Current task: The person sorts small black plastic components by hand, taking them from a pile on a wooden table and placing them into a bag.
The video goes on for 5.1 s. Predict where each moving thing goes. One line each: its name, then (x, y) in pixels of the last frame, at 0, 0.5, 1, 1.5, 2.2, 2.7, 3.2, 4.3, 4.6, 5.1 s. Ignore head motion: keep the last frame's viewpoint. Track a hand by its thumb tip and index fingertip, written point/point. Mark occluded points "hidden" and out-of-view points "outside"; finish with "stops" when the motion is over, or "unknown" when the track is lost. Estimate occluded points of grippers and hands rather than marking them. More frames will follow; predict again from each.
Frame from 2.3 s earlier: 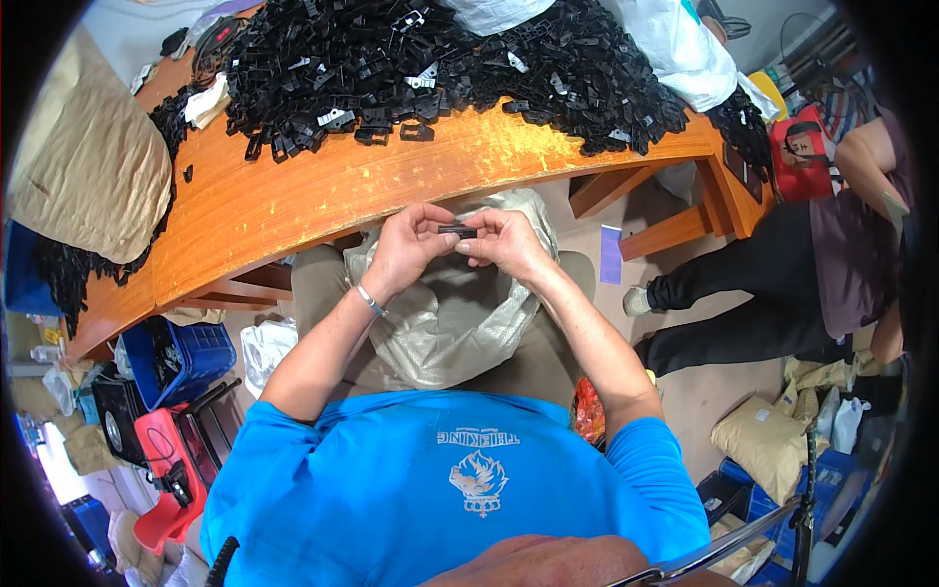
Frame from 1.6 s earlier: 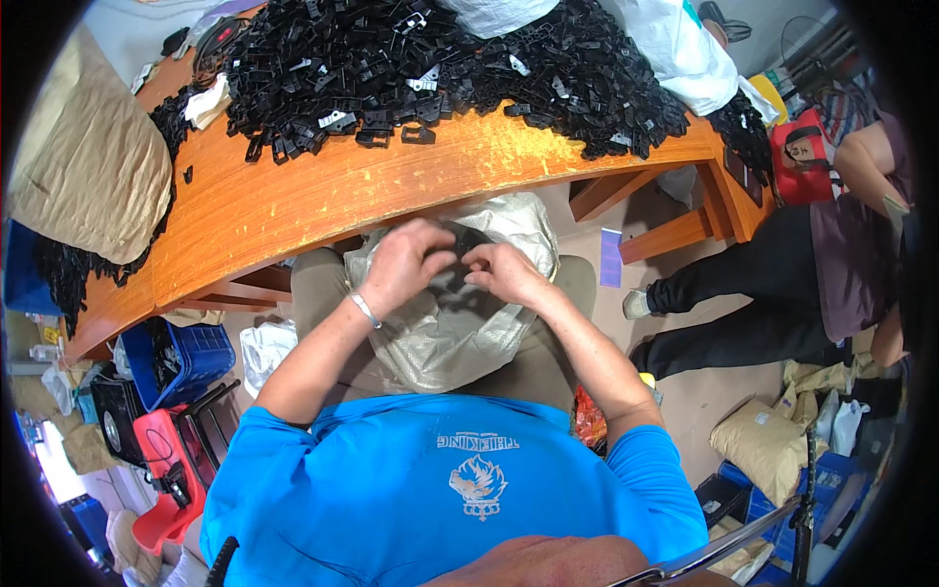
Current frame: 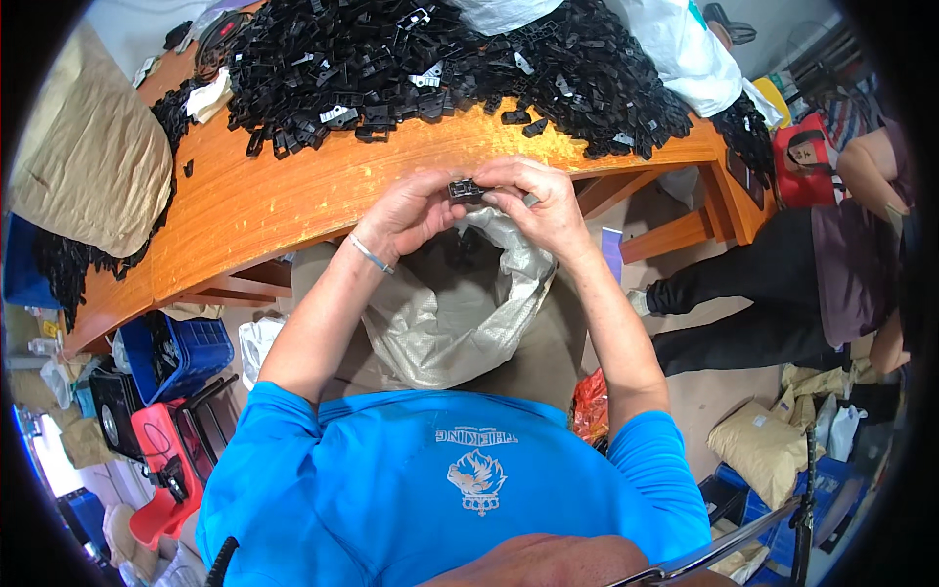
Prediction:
black plastic buckle frame: (461, 191) (467, 203) (443, 296) hidden hidden hidden hidden hidden hidden hidden
black plastic clip piece: (474, 191) (476, 202) (443, 287) hidden hidden hidden hidden hidden hidden hidden
black plastic buckle frame: (373, 134) (373, 134) (373, 134) (378, 135) (458, 196) (467, 201) (464, 199) (458, 237) hidden hidden
black plastic clip piece: (534, 128) (534, 128) (533, 128) (521, 140) (470, 203) (476, 198) (473, 202) (462, 233) hidden hidden
black plastic clip piece: (515, 117) (515, 117) (515, 117) (515, 117) (515, 117) (515, 117) (515, 117) (515, 117) (490, 119) (486, 141)
left hand: (452, 169)/(472, 176) (462, 195)/(471, 186) (420, 203)/(423, 192) (379, 143)/(376, 132) (453, 177)/(466, 169) (455, 197)/(463, 178) (464, 208)/(461, 180) (449, 243)/(451, 232) (386, 151)/(388, 131) (389, 123)/(383, 113)
right hand: (490, 197)/(481, 179) (483, 213)/(479, 196) (539, 134)/(533, 121) (527, 149)/(530, 136) (469, 215)/(475, 192) (478, 211)/(483, 190) (474, 215)/(481, 197) (467, 245)/(477, 230) (502, 137)/(504, 117) (495, 145)/(499, 143)

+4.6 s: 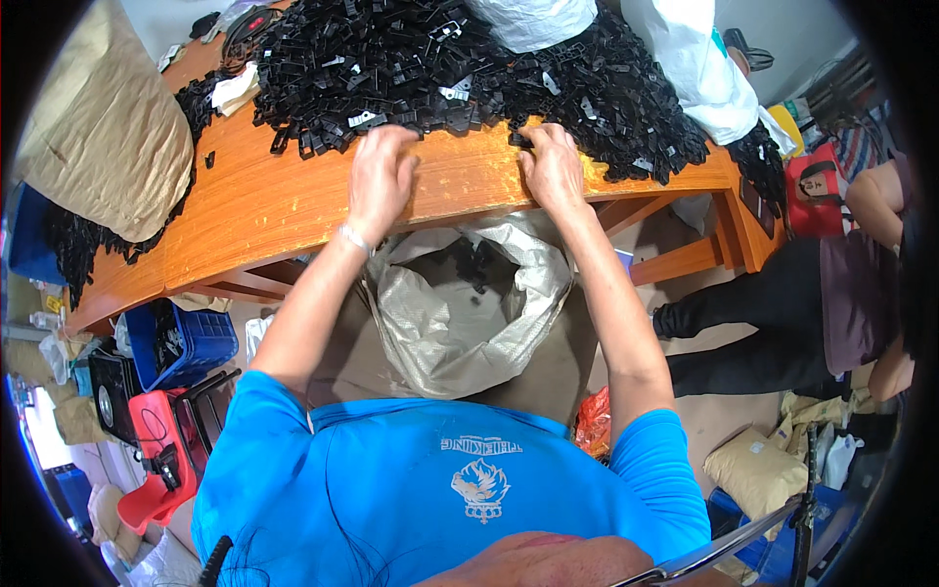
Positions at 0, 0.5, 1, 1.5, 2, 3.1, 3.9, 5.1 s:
black plastic clip piece: (519, 139) (513, 162) (507, 175) (511, 199) (515, 199) (499, 244) hidden hidden
black plastic buckle frame: hidden hidden (443, 183) (487, 204) (487, 201) (478, 241) hidden hidden
left hand: (410, 161)/(413, 141) (413, 134)/(408, 123) (447, 166)/(438, 157) (475, 195)/(487, 188) (488, 216)/(488, 187) (472, 242)/(474, 230) (421, 199)/(424, 193) (417, 184)/(420, 178)
right hand: (523, 155)/(526, 134) (516, 162)/(520, 160) (501, 188)/(510, 169) (498, 206)/(504, 183) (503, 207)/(506, 182) (482, 250)/(484, 237) (588, 164)/(621, 137) (541, 171)/(557, 137)

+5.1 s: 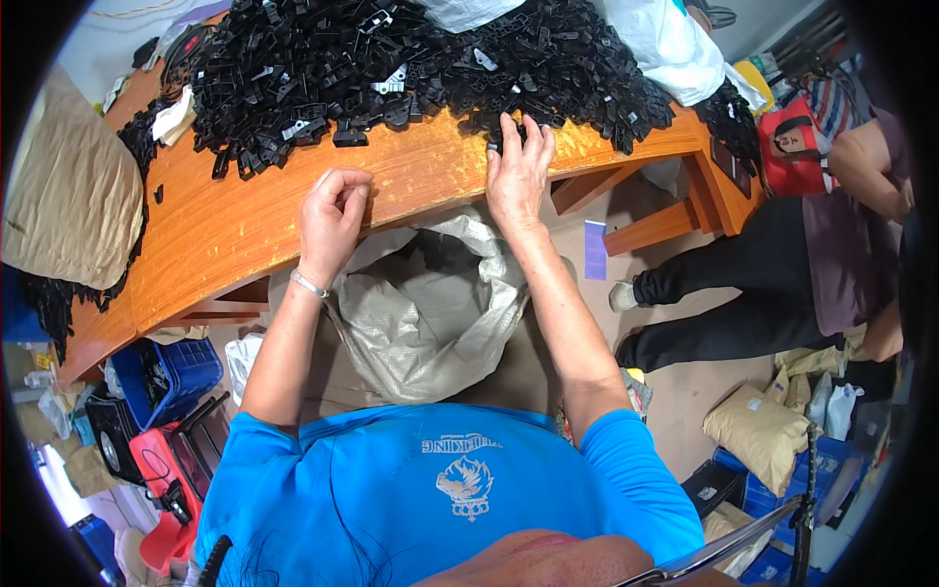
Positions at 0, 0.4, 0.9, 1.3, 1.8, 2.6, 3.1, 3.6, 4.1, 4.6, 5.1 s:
black plastic buckle frame: (351, 138) (351, 138) (354, 143) (368, 156) (392, 169) (417, 200) (422, 229) (436, 259) hidden hidden hidden
black plastic clip piece: hidden hidden hidden (489, 150) (482, 153) (455, 190) (439, 228) (444, 257) hidden hidden hidden
black plastic clip piece: hidden hidden hidden hidden hidden hidden hidden hidden hidden (481, 131) (431, 159)
left hand: (360, 189)/(363, 183) (363, 182)/(364, 175) (355, 159)/(358, 128) (362, 163)/(368, 141) (386, 169)/(386, 157) (440, 215)/(440, 184) (437, 242)/(437, 217) (432, 261)/(434, 251) (387, 136)/(390, 115) (385, 112)/(380, 106) (402, 167)/(400, 141)
right hand: (494, 156)/(507, 117) (478, 155)/(476, 114) (483, 164)/(498, 114) (498, 163)/(495, 136) (471, 158)/(491, 145) (472, 203)/(466, 177) (453, 235)/(430, 212) (436, 273)/(443, 258) (458, 143)/(485, 122) (477, 137)/(489, 113) (435, 177)/(443, 152)

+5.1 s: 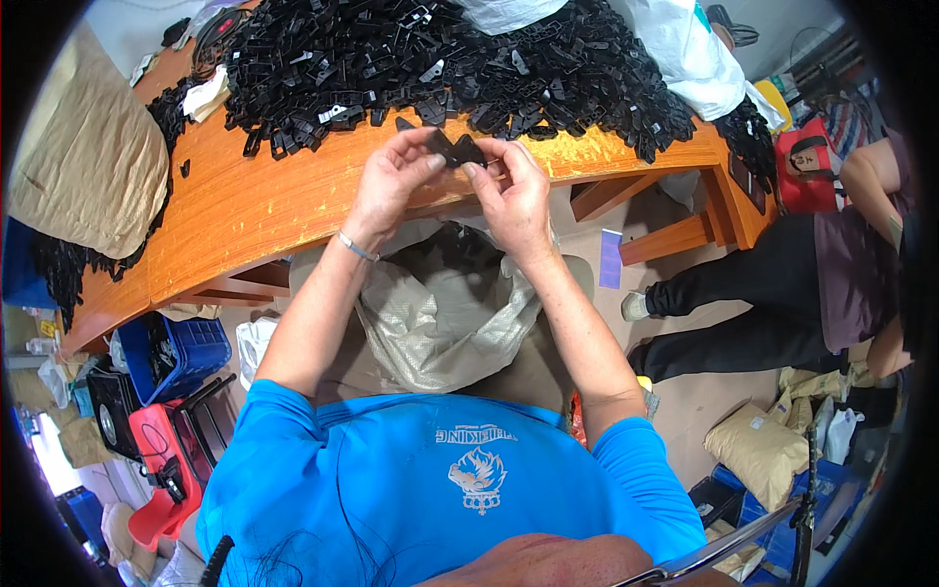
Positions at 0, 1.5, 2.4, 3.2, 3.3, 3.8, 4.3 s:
black plastic buckle frame: (406, 126) (406, 126) (409, 149) (459, 201) (463, 205) (469, 209) (476, 208)
black plastic clip piece: hidden (502, 138) (495, 147) (470, 202) (474, 205) (480, 213) (491, 206)
left hand: (437, 157)/(435, 133) (437, 250)/(442, 233) (428, 155)/(414, 146) (461, 168)/(466, 184) (466, 174)/(474, 187) (457, 206)/(467, 189) (463, 208)/(474, 197)
right hand: (469, 169)/(479, 146) (480, 207)/(492, 195) (495, 158)/(510, 141) (486, 205)/(479, 190) (490, 205)/(483, 190) (483, 224)/(483, 202) (494, 220)/(497, 192)

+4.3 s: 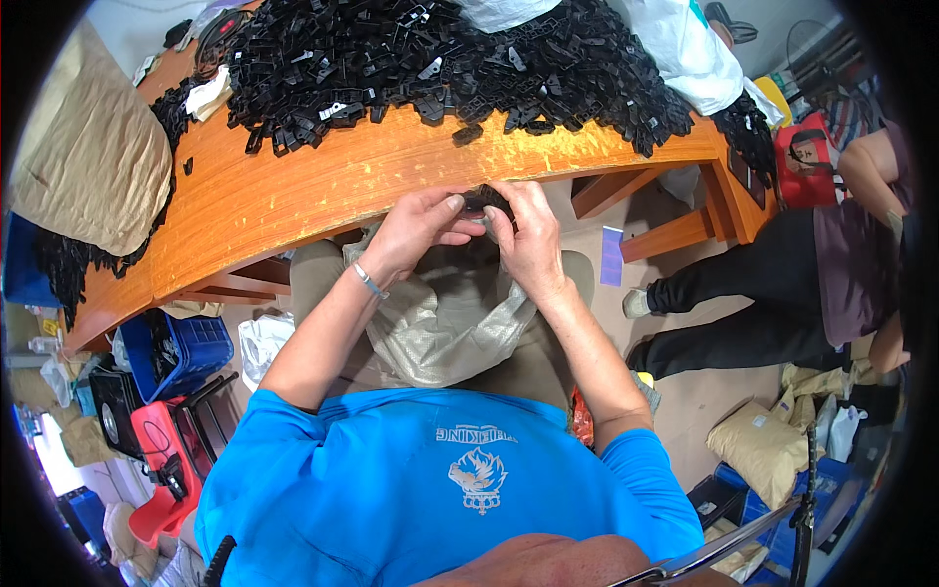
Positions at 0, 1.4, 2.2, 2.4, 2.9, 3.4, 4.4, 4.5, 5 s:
black plastic clip piece: (467, 134) (467, 134) (473, 148) (479, 157) (474, 163) (458, 165) (467, 274) (467, 274) hidden
black plastic buckle frame: hidden hidden (424, 120) (425, 126) (429, 149) (439, 166) (464, 285) (464, 285) hidden
black plastic buckle frame: hidden hidden hidden hidden (368, 129) (368, 129) (368, 129) (371, 136) (422, 159)
left hand: (462, 201)/(472, 191) (454, 262)/(459, 252) (422, 131)/(421, 116) (423, 132)/(420, 118) (428, 162)/(420, 146) (448, 185)/(437, 161) (370, 156)/(377, 138) (361, 147)/(372, 132) (420, 172)/(421, 152)
right hand: (492, 212)/(495, 185) (466, 277)/(465, 254) (478, 156)/(483, 149) (487, 168)/(488, 158) (479, 178)/(483, 156) (462, 174)/(464, 151) (479, 130)/(479, 111) (470, 128)/(475, 109) (480, 131)/(480, 124)

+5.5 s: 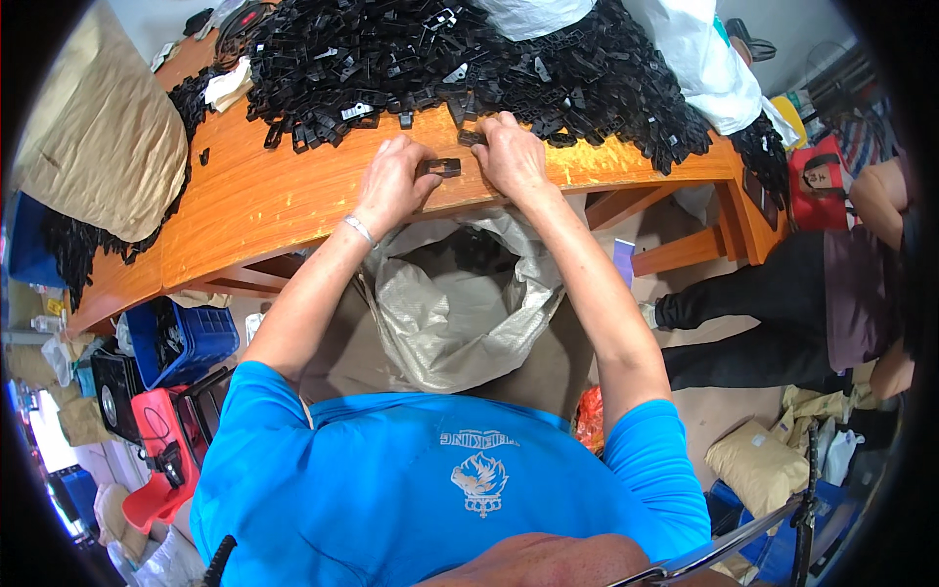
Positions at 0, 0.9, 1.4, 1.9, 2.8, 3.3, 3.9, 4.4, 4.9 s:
black plastic buckle frame: (442, 167) (449, 176) (468, 308) hidden hidden hidden hidden hidden hidden
black plastic clip piece: (472, 138) (460, 176) (470, 300) hidden hidden hidden hidden hidden hidden
black plastic buckle frame: hidden hidden hidden (458, 152) (443, 150) (452, 164) (475, 297) hidden hidden
black plastic clip piece: hidden hidden (502, 124) (497, 140) (456, 150) (462, 164) (476, 288) hidden hidden
black plastic buckle frame: hidden hidden hidden hidden hidden hidden (475, 108) (471, 114) (481, 156)
left hand: (432, 179)/(429, 158) (442, 166)/(429, 167) (444, 118)/(455, 106) (447, 150)/(447, 141) (445, 168)/(438, 149) (448, 152)/(437, 150) (475, 117)/(466, 105) (470, 122)/(467, 111) (464, 170)/(475, 162)
right hand: (477, 148)/(482, 131) (456, 189)/(457, 169) (488, 185)/(489, 167) (511, 144)/(507, 132) (460, 159)/(454, 140) (461, 173)/(458, 153) (497, 126)/(496, 107) (510, 131)/(497, 113) (518, 124)/(507, 113)

